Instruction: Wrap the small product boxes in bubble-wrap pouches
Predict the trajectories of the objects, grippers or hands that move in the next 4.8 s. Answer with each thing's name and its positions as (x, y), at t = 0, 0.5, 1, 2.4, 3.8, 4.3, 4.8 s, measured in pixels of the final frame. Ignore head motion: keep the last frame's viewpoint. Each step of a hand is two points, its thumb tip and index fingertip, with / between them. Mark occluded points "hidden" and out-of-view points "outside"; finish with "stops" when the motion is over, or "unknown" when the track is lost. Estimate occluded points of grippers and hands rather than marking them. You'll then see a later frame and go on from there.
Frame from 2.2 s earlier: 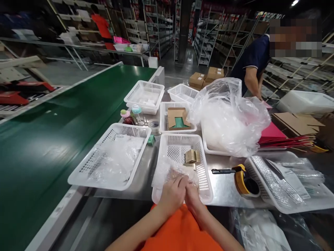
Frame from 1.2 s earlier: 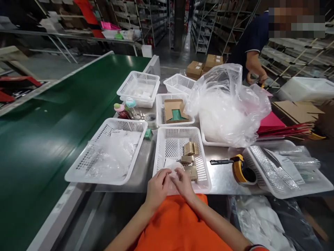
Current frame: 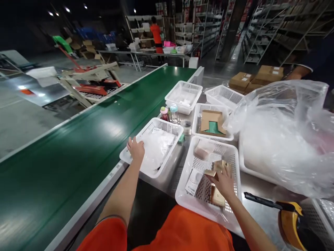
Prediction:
small shiny gold box: (211, 174) (212, 184) (215, 213) (218, 200) hidden (212, 199) (203, 186)
clear bubble-wrap pouch: (151, 148) (158, 155) (201, 181) (205, 170) hidden (206, 189) (202, 188)
left hand: (142, 143)/(144, 144) (147, 144)/(146, 152) (197, 189)/(198, 185) (207, 183)/(205, 182) unknown
right hand: (214, 177)/(214, 174) (213, 181)/(213, 180) (215, 208)/(208, 192) (216, 195)/(216, 189) unknown

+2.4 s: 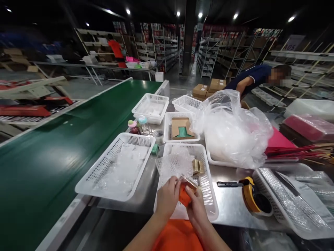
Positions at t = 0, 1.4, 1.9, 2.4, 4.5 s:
small shiny gold box: (187, 192) hidden (181, 192) (174, 184) hidden
clear bubble-wrap pouch: (175, 169) hidden (178, 186) (176, 187) hidden

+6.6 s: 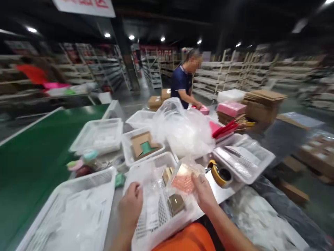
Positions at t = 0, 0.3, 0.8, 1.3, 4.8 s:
small shiny gold box: (184, 178) (169, 193) (164, 195) (157, 199) (153, 186)
clear bubble-wrap pouch: (184, 178) (164, 193) (149, 194) (141, 199) (154, 190)
left hand: (145, 184)/(144, 186) (148, 190)/(147, 194) (150, 199)/(154, 200) (144, 204)/(150, 203) (152, 207)/(156, 213)
right hand: (189, 177)/(186, 177) (168, 197)/(161, 190) (164, 189)/(164, 186) (157, 192)/(159, 182) (153, 194)/(157, 194)

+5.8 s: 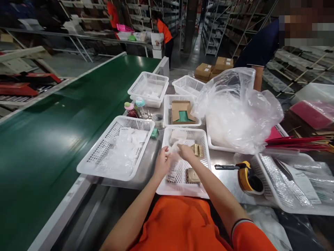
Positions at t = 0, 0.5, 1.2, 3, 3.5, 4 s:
small shiny gold box: (193, 176) (191, 172) (194, 171) (203, 187) (225, 198) (230, 165)
clear bubble-wrap pouch: (116, 158) (116, 158) (118, 145) (175, 155) (181, 157) (188, 160)
left hand: (171, 154)/(170, 149) (121, 173)/(123, 171) (110, 150)/(117, 147) (162, 159)/(166, 157) unknown
right hand: (179, 152)/(176, 148) (194, 180)/(190, 164) (199, 169)/(196, 171) (199, 173)/(193, 172) (204, 189)/(195, 177) (211, 153)/(206, 155)

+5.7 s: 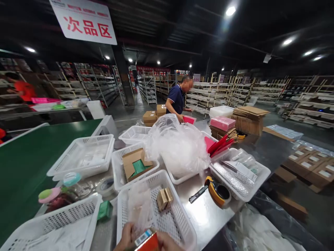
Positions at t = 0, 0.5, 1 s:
small shiny gold box: (147, 243) (151, 243) (154, 242)

